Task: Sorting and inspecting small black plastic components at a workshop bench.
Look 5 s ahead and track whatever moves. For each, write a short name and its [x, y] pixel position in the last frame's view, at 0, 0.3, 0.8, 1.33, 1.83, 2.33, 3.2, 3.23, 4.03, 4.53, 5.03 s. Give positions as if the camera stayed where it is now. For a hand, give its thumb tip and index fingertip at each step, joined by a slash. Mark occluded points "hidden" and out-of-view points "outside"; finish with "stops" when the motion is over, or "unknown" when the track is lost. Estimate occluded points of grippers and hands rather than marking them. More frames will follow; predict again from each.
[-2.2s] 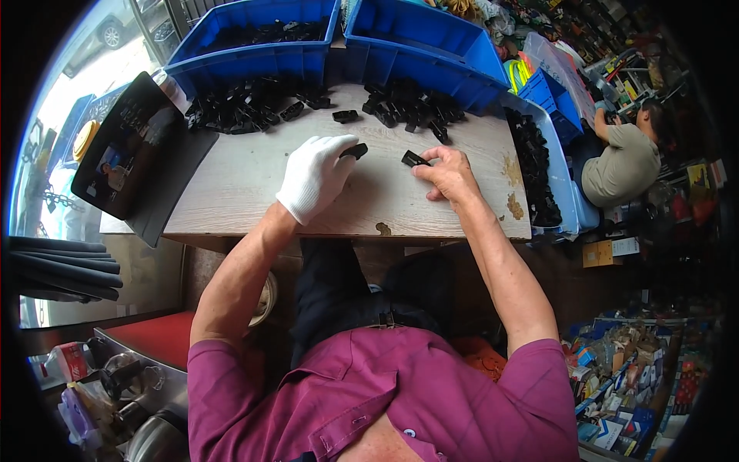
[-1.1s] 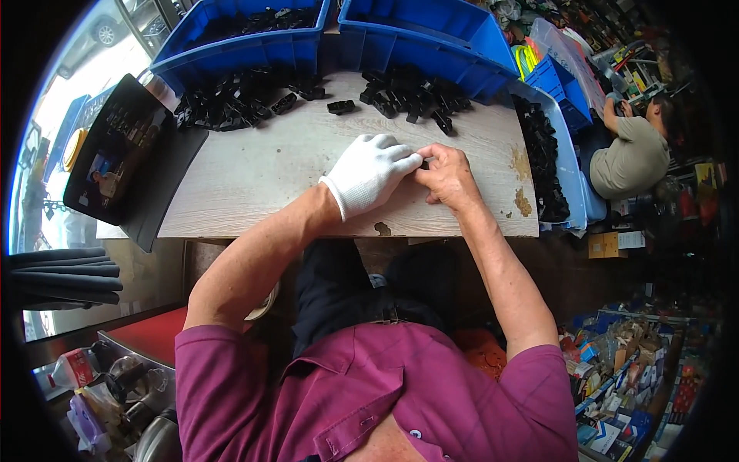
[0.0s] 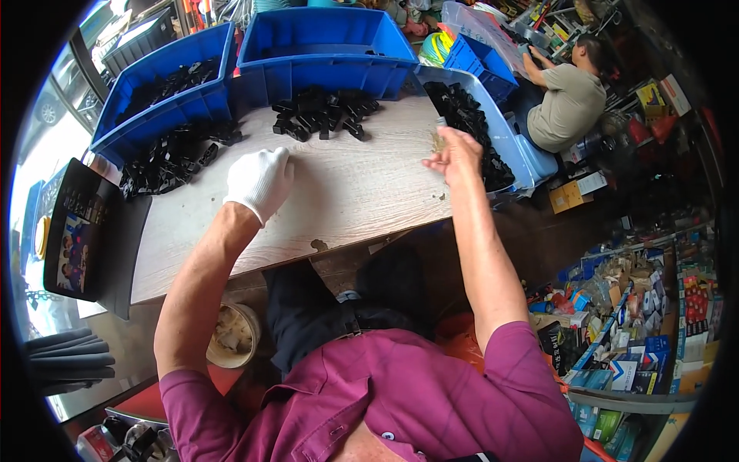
small black plastic insert: [285, 159] [287, 167] [306, 165] [299, 162] [321, 159] hidden hidden hidden hidden hidden hidden
black plastic clip housing: [356, 129] [356, 129] [359, 127] [343, 151] [334, 166] [333, 166] [328, 161] [329, 161] hidden hidden hidden
small black plastic insert: [208, 154] [208, 154] [208, 154] [208, 154] [208, 154] [208, 154] hidden hidden hidden [254, 150] [257, 153]
black plastic clip housing: hidden hidden hidden hidden hidden hidden hidden hidden hidden [332, 125] [324, 143]
left hand: [280, 164]/[278, 159] [274, 165]/[290, 148] [294, 167]/[301, 157] [291, 168]/[294, 157] [312, 165]/[318, 146] [321, 169]/[333, 157] [224, 158]/[222, 138] [218, 162]/[216, 142] [240, 168]/[245, 148] [247, 161]/[250, 149] [251, 162]/[252, 149]
right hand: [436, 127]/[440, 131] [432, 129]/[437, 131] [354, 133]/[364, 127] [349, 149]/[355, 147] [336, 174]/[339, 163] [338, 176]/[337, 166] [334, 171]/[340, 163] [334, 170]/[340, 162] [382, 132]/[387, 122] [330, 137]/[322, 120] [327, 142]/[332, 137]

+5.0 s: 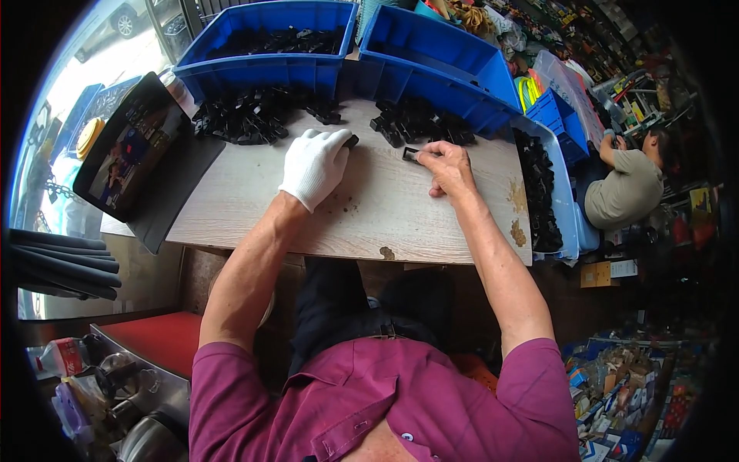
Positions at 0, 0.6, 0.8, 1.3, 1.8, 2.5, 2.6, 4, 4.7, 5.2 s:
small black plastic insert: [350, 141] [408, 167] hidden hidden hidden hidden hidden hidden hidden hidden
black plastic clip housing: [413, 155] [417, 170] [415, 169] [413, 171] [433, 169] hidden hidden hidden hidden hidden
small black plastic insert: hidden hidden hidden hidden hidden [343, 139] [344, 140] [398, 156] hidden hidden
black plastic clip housing: hidden hidden hidden hidden hidden [433, 142] [433, 142] [417, 164] [426, 171] [425, 172]
left hand: [342, 148]/[346, 136] [396, 164]/[407, 157] [401, 168]/[414, 162] [395, 178]/[408, 168] [341, 127]/[332, 116] [333, 145]/[341, 137] [333, 144]/[341, 137] [386, 160]/[397, 148] [411, 174]/[425, 166] [407, 176]/[420, 163]
right hand: [418, 155]/[422, 152] [407, 179]/[409, 167] [408, 179]/[408, 165] [410, 181]/[407, 167] [433, 177]/[438, 175] [452, 148]/[455, 155] [449, 146]/[452, 153] [417, 173]/[422, 162] [419, 180]/[418, 167] [418, 181]/[417, 168]

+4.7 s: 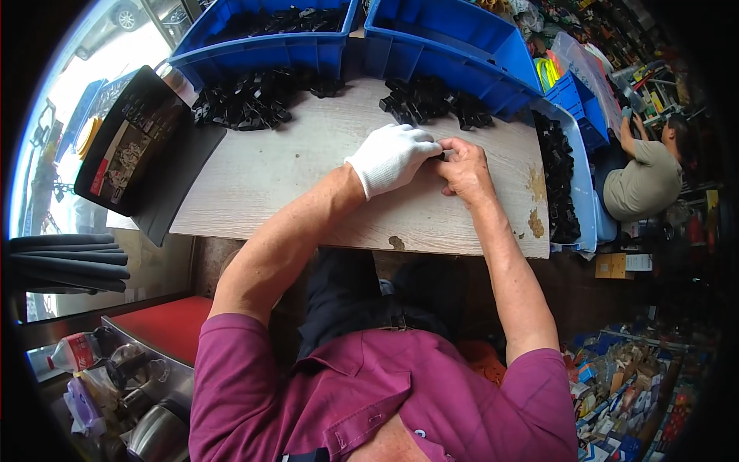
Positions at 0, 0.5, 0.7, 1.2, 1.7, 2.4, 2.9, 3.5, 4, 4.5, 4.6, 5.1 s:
black plastic clip housing: [440, 155] [439, 156] [435, 150] [497, 141] hidden hidden hidden hidden hidden hidden hidden hidden
small black plastic insert: hidden hidden hidden hidden [339, 111] [339, 105] [422, 133] hidden hidden hidden hidden hidden
black plastic clip housing: hidden hidden hidden hidden [470, 117] [478, 121] [426, 142] [412, 157] [405, 153] hidden hidden hidden
small black plastic insert: hidden hidden hidden hidden hidden hidden hidden hidden hidden hidden [338, 87] [366, 123]
left hand: [424, 157]/[438, 149] [419, 160]/[433, 146] [367, 105]/[371, 89] [331, 109]/[324, 101] [328, 114]/[331, 109] [335, 111]/[339, 100] [411, 136]/[417, 125] [391, 166]/[403, 154] [337, 96]/[342, 77] [339, 89]/[330, 84] [336, 91]/[327, 89] [358, 127]/[361, 119]
right hand: [433, 164]/[432, 150] [431, 165]/[431, 151] [430, 160]/[437, 152] [495, 147]/[499, 150] [499, 137]/[503, 142] [464, 128]/[467, 131] [419, 149]/[423, 153] [406, 167]/[405, 151] [405, 164]/[414, 158] [566, 167]/[567, 172] [545, 160]/[546, 164] [481, 135]/[491, 132]

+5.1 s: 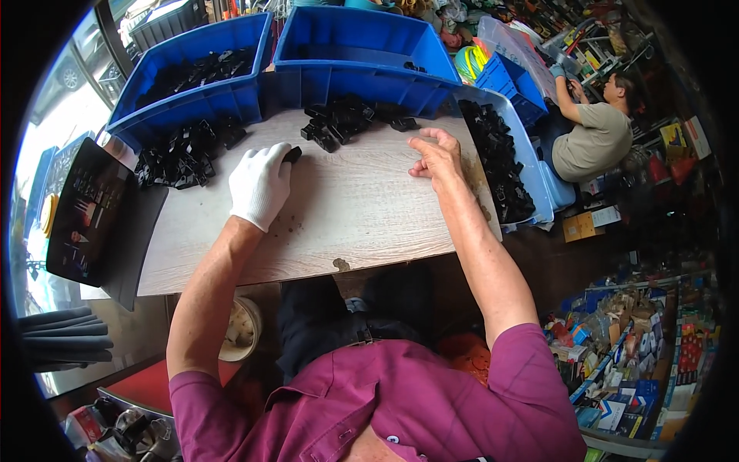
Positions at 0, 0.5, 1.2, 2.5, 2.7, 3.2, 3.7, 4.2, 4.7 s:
small black plastic insert: [292, 155] [306, 152] [304, 151] [365, 166] hidden hidden hidden hidden hidden
black plastic clip housing: [403, 124] [407, 126] [391, 144] [374, 167] [365, 168] [373, 172] [361, 165] [362, 165] [386, 158]
left hand: [286, 160]/[287, 151] [298, 161]/[300, 150] [296, 158]/[298, 145] [353, 168]/[366, 158] [349, 168]/[361, 156] [356, 183]/[365, 167] [229, 161]/[227, 157] [232, 166]/[241, 150] [236, 169]/[248, 150]
right hand: [408, 139]/[420, 132] [399, 129]/[409, 124] [389, 150]/[395, 154] [366, 180]/[362, 164] [362, 181]/[357, 165] [369, 180]/[365, 168] [364, 175]/[369, 166] [362, 174]/[369, 167] [391, 162]/[397, 162]

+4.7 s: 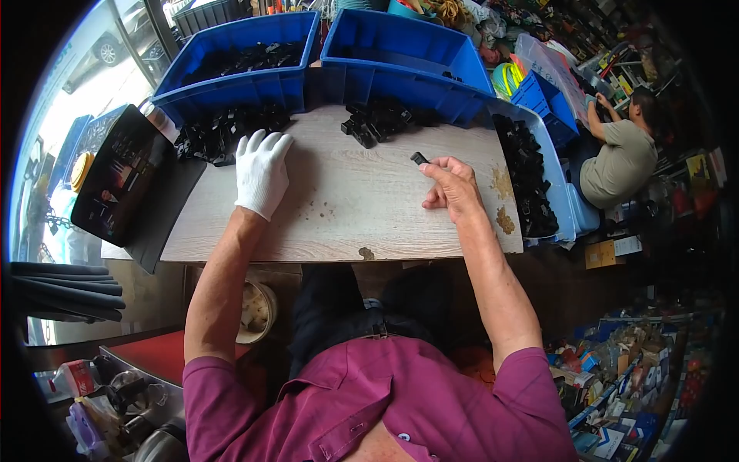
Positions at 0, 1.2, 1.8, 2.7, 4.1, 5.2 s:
small black plastic insert: hidden [311, 148] [309, 147] [307, 144] [276, 156] hidden
black plastic clip housing: hidden [439, 126] [432, 126] [413, 157] [391, 181] [411, 168]
left hand: [276, 153]/[290, 137] [302, 152]/[307, 142] [300, 154]/[306, 141] [299, 150]/[304, 140] [374, 185]/[387, 176] [272, 179]/[285, 157]
right hand: [424, 165]/[430, 165] [425, 125]/[433, 121] [419, 125]/[429, 117] [418, 161]/[423, 144] [384, 192]/[383, 182] [406, 174]/[414, 170]

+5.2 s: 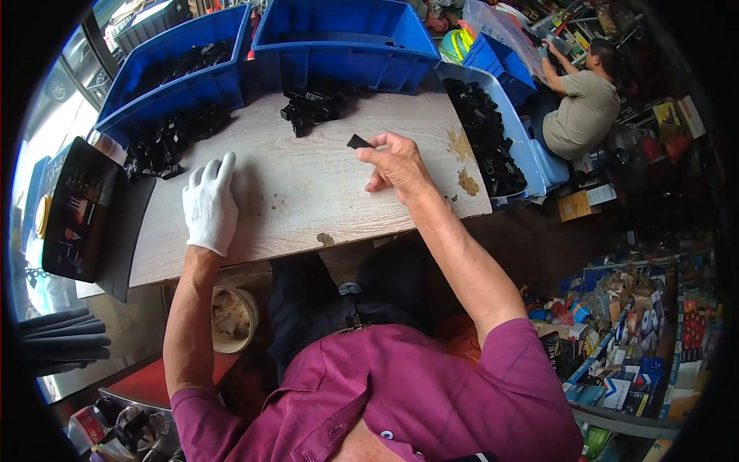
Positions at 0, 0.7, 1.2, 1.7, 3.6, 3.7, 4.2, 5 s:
black plastic clip housing: hidden hidden [363, 99] [370, 107] [344, 155] [340, 156] [344, 153] hidden
small black plastic insert: hidden hidden hidden hidden [171, 173] [173, 173] [200, 162] [238, 175]
left hand: [220, 182]/[230, 156] [254, 171]/[259, 157] [256, 169]/[260, 154] [256, 169]/[259, 154] [234, 159]/[225, 145] [210, 162]/[201, 150] [215, 164]/[213, 164] [239, 182]/[237, 169]
right hand: [356, 151]/[365, 146] [382, 100]/[392, 90] [363, 104]/[367, 102] [365, 116]/[375, 105] [344, 163]/[351, 155] [343, 164]/[350, 156] [344, 163]/[351, 158] [488, 112]/[486, 120]

